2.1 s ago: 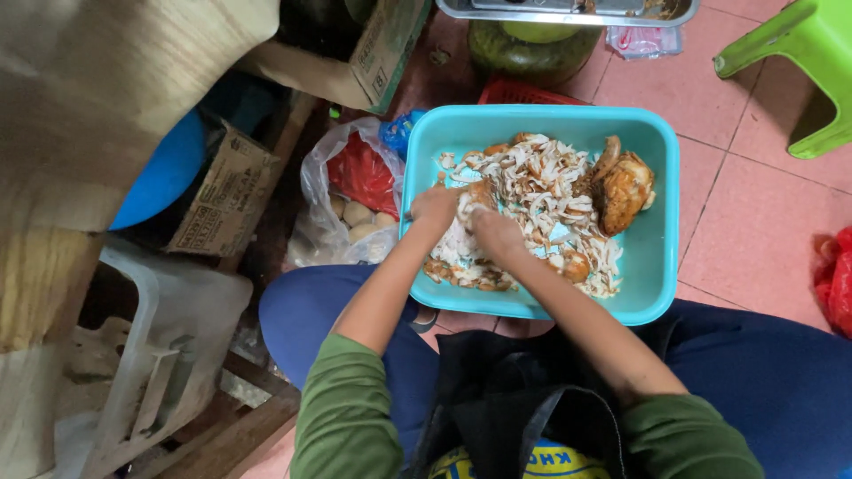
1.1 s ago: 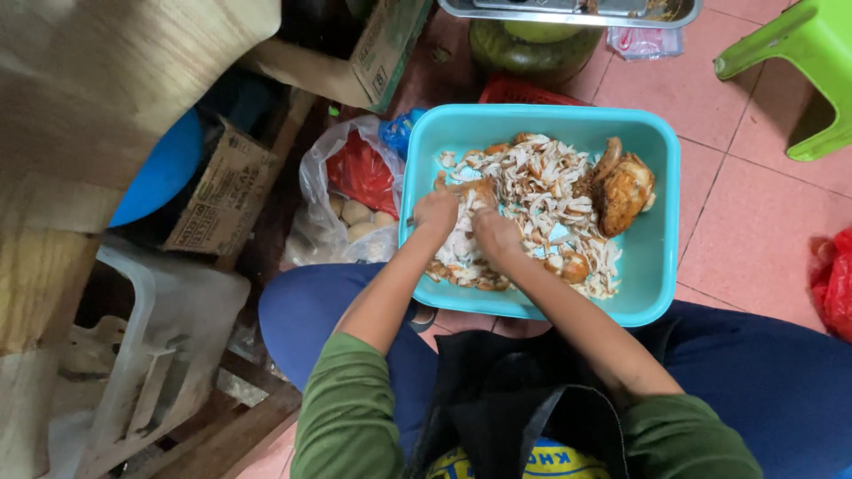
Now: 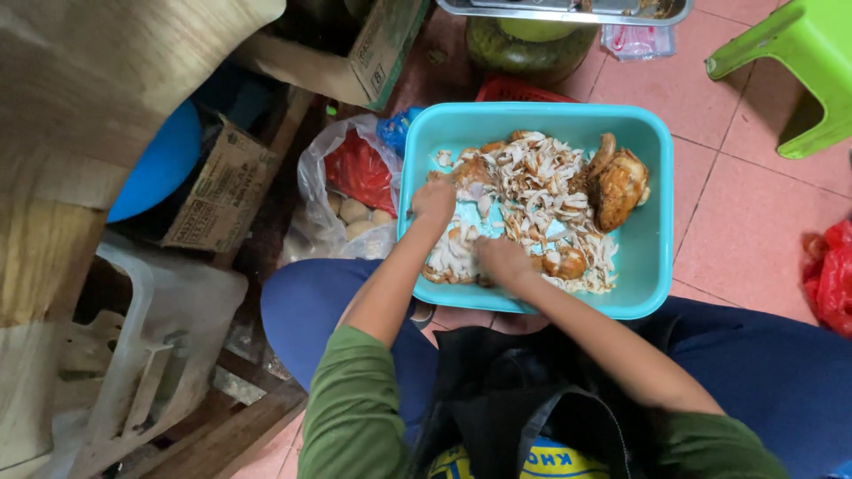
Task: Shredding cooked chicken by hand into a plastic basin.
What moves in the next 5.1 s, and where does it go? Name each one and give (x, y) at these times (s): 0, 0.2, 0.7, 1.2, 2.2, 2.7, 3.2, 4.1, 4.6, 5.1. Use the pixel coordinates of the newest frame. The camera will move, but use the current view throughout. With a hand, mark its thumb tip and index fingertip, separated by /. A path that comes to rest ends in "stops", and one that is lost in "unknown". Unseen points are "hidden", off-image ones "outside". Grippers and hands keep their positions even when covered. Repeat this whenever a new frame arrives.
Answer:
metal fork: hidden hidden (487, 209) (488, 233) (492, 206) (499, 191) (496, 204) hidden hidden hidden
metal fork: hidden hidden (510, 216) (517, 240) (541, 252) (553, 258) (605, 237) (612, 204) (601, 223) (594, 244)
large browned chicken breast piece: (618, 186) (618, 186) (618, 186) (618, 186) (618, 186) (562, 211) (556, 218) (561, 229) (556, 216) (553, 219)
left hand: (442, 192)/(441, 196) (446, 186)/(446, 192) (474, 219)/(469, 219) (476, 233)/(468, 232) (485, 211)/(480, 217) (489, 201)/(485, 206) (484, 216)/(478, 218) (549, 203)/(549, 210) (533, 203)/(531, 209) (531, 203)/(529, 208)
right hand: (485, 253)/(488, 252) (517, 232)/(519, 228) (520, 230)/(512, 207) (524, 258)/(515, 235) (642, 235)/(640, 224) (558, 270)/(552, 256) (611, 249)/(605, 233) (583, 206)/(582, 210) (572, 217)/(570, 220) (564, 236)/(569, 235)

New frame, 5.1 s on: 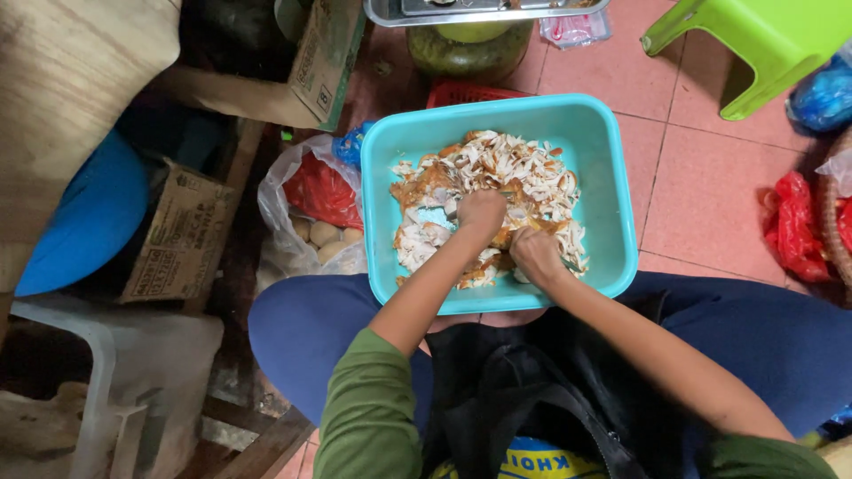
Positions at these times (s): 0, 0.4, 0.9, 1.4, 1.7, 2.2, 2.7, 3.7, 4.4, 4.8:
metal fork: hidden hidden (460, 218) (462, 217) (465, 220) (482, 221) (484, 249) (473, 247) (475, 251) (463, 255)
metal fork: (557, 238) (554, 255) (551, 275) (560, 272) (566, 270) (605, 245) (612, 241) (551, 243) (568, 252) (548, 237)
large browned chicken breast piece: (514, 220) (515, 223) (515, 229) (522, 233) (525, 234) (525, 229) (519, 226) (515, 222) (510, 220) (503, 213)
left hand: (491, 206)/(490, 212) (487, 210)/(486, 216) (487, 210)/(487, 214) (485, 211)/(484, 216) (490, 211)/(489, 217) (497, 221)/(494, 223) (500, 243)/(495, 247) (488, 234)/(487, 241) (490, 242)/(489, 246) (489, 242)/(486, 245)
right hand: (527, 234)/(533, 232) (529, 244)/(533, 238) (530, 254)/(535, 244) (523, 271)/(523, 273) (541, 261)/(541, 268) (587, 243)/(589, 244) (593, 235)/(591, 239) (542, 238)/(544, 245) (547, 237)/(548, 242) (535, 244)/(540, 240)

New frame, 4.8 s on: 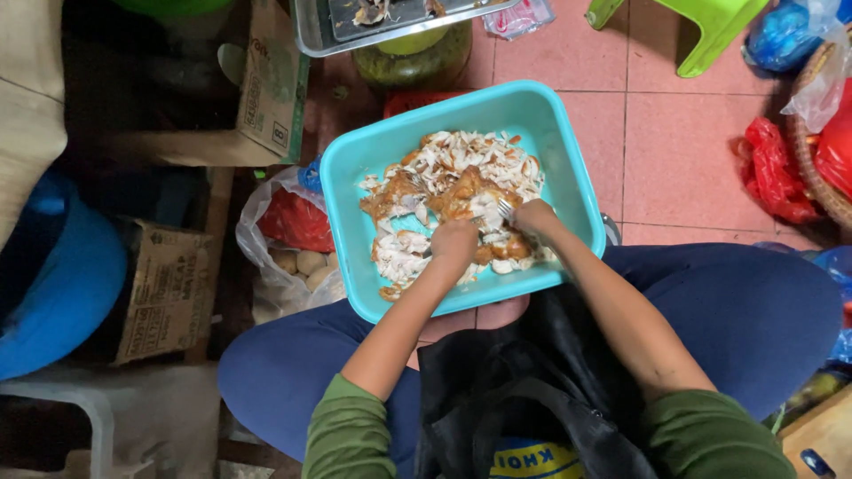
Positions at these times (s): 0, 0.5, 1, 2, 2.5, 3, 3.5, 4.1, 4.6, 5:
metal fork: (444, 251) (431, 258) (428, 218) (465, 198) (469, 202) (462, 189) (448, 213) hidden hidden hidden
metal fork: (524, 220) (525, 198) (515, 181) (546, 186) (550, 174) (526, 190) (519, 205) stops
large browned chicken breast piece: (475, 204) (477, 189) (476, 172) (493, 180) (489, 178) (495, 192) (494, 188) (489, 181) stops
left hand: (466, 234)/(464, 237) (461, 244)/(456, 248) (448, 204)/(447, 210) (467, 202)/(469, 207) (474, 198)/(474, 203) (472, 198)/(464, 196) (460, 206)/(457, 211) (452, 182)/(453, 187) (456, 177)/(456, 181) (452, 183)/(451, 186)
right hand: (513, 229)/(518, 224) (517, 188)/(518, 197) (508, 172)/(509, 183) (546, 184)/(540, 189) (542, 172)/(536, 166) (536, 201)/(526, 187) (521, 210)/(517, 212) (492, 215)/(495, 213) (498, 220)/(500, 219) (513, 209)/(511, 208)

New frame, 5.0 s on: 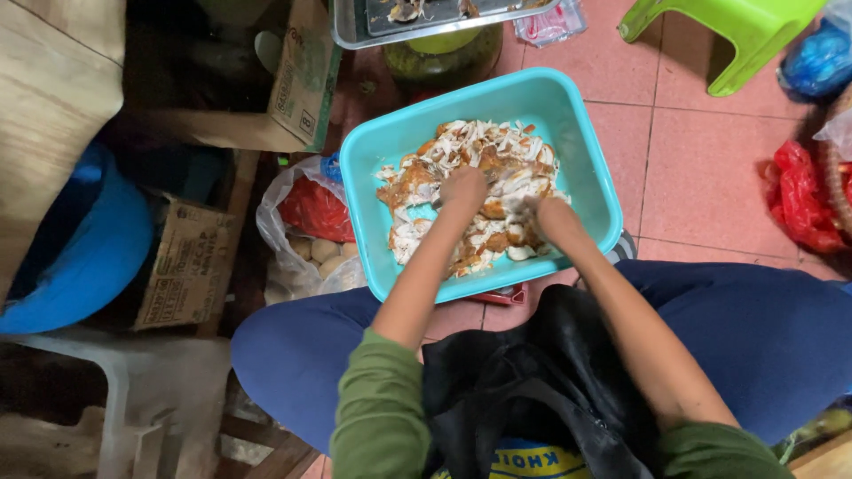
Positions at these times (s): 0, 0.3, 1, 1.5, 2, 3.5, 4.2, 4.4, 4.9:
metal fork: hidden (480, 208) hidden hidden hidden hidden hidden (419, 216) (436, 233)
metal fork: (543, 209) (543, 202) hidden hidden hidden hidden hidden (525, 218) (538, 188)
large browned chicken breast piece: (511, 186) (509, 190) (509, 192) (508, 189) (507, 188) (507, 193) (503, 191) (500, 196) (510, 213)
left hand: (472, 185)/(470, 189) (480, 202)/(479, 208) (483, 213)/(484, 219) (480, 205)/(482, 211) (486, 194)/(483, 201) (473, 208)/(472, 213) (467, 206)/(467, 211) (446, 213)/(444, 217) (422, 248)/(415, 247)
right hand: (531, 215)/(529, 214) (543, 211)/(536, 207) (525, 219)/(521, 221) (521, 225)/(520, 229) (523, 228)/(522, 233) (507, 228)/(500, 225) (508, 239)/(502, 236) (521, 230)/(513, 221) (546, 197)/(534, 186)

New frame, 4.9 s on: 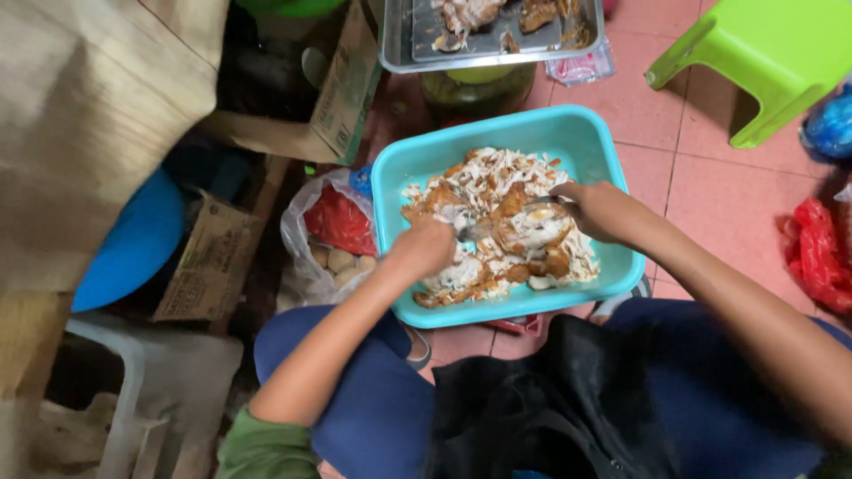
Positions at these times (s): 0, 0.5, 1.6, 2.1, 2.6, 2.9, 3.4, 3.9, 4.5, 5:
metal fork: (462, 234) (442, 203) hidden (433, 180) stops
metal fork: (559, 201) (523, 212) (575, 184) (542, 160) stops
large browned chicken breast piece: (530, 224) (515, 214) stops
left hand: (448, 247)/(440, 247) (455, 213)/(463, 218) (408, 206)/(407, 204) (388, 149)/(391, 93) (323, 225)/(320, 201) (326, 228)/(323, 204) (328, 227)/(325, 204) (358, 241)/(353, 215) (475, 306)/(473, 302) (475, 304)/(474, 306)
right hand: (567, 208)/(555, 198) (536, 231)/(515, 214) (596, 192)/(591, 187) (571, 132)/(576, 132) (624, 196)/(632, 192) (629, 185)/(632, 182) (632, 192)/(635, 189) (579, 228)/(586, 226) (524, 270)/(529, 252) (518, 266)/(516, 259)

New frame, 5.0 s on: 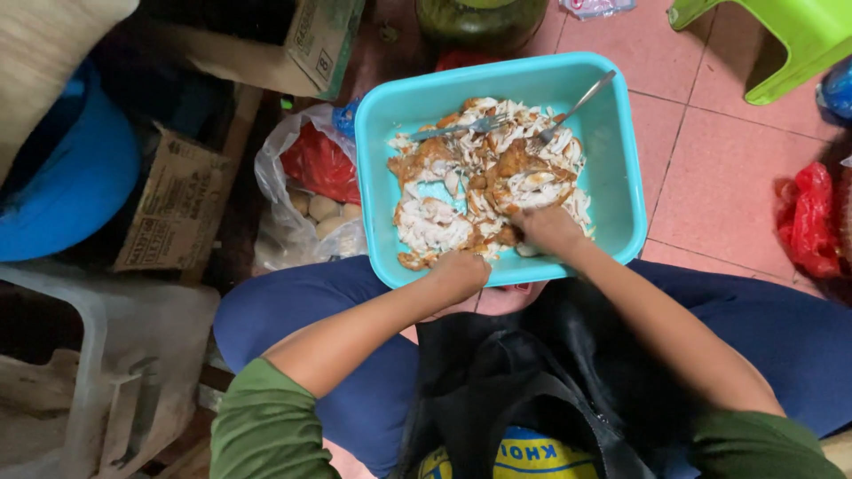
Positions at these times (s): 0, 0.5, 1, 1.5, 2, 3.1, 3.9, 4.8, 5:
large browned chicken breast piece: (530, 182) (515, 200) (540, 205) (532, 199) (533, 208) hidden hidden hidden hidden
browned chicken wing piece: hidden (531, 230) (483, 154) (415, 103) (412, 104) (423, 154) stops
small piece of white chicken meat: hidden hidden hidden hidden hidden hidden (480, 184) (487, 188) (497, 183)
left hand: (478, 269)/(477, 271) (455, 216)/(453, 194) (500, 179)/(480, 154) (424, 107)/(399, 92) (420, 104)/(392, 90) (438, 186)/(420, 154) (490, 197)/(484, 178) (480, 182)/(486, 171) (497, 183)/(499, 168)
right hand: (526, 232)/(524, 225) (528, 216)/(533, 208) (489, 171)/(498, 161) (528, 155)/(525, 144) (534, 193)/(531, 176) (541, 186)/(540, 180) (528, 190)/(526, 179) (532, 185)/(529, 173) (513, 193)/(508, 173)

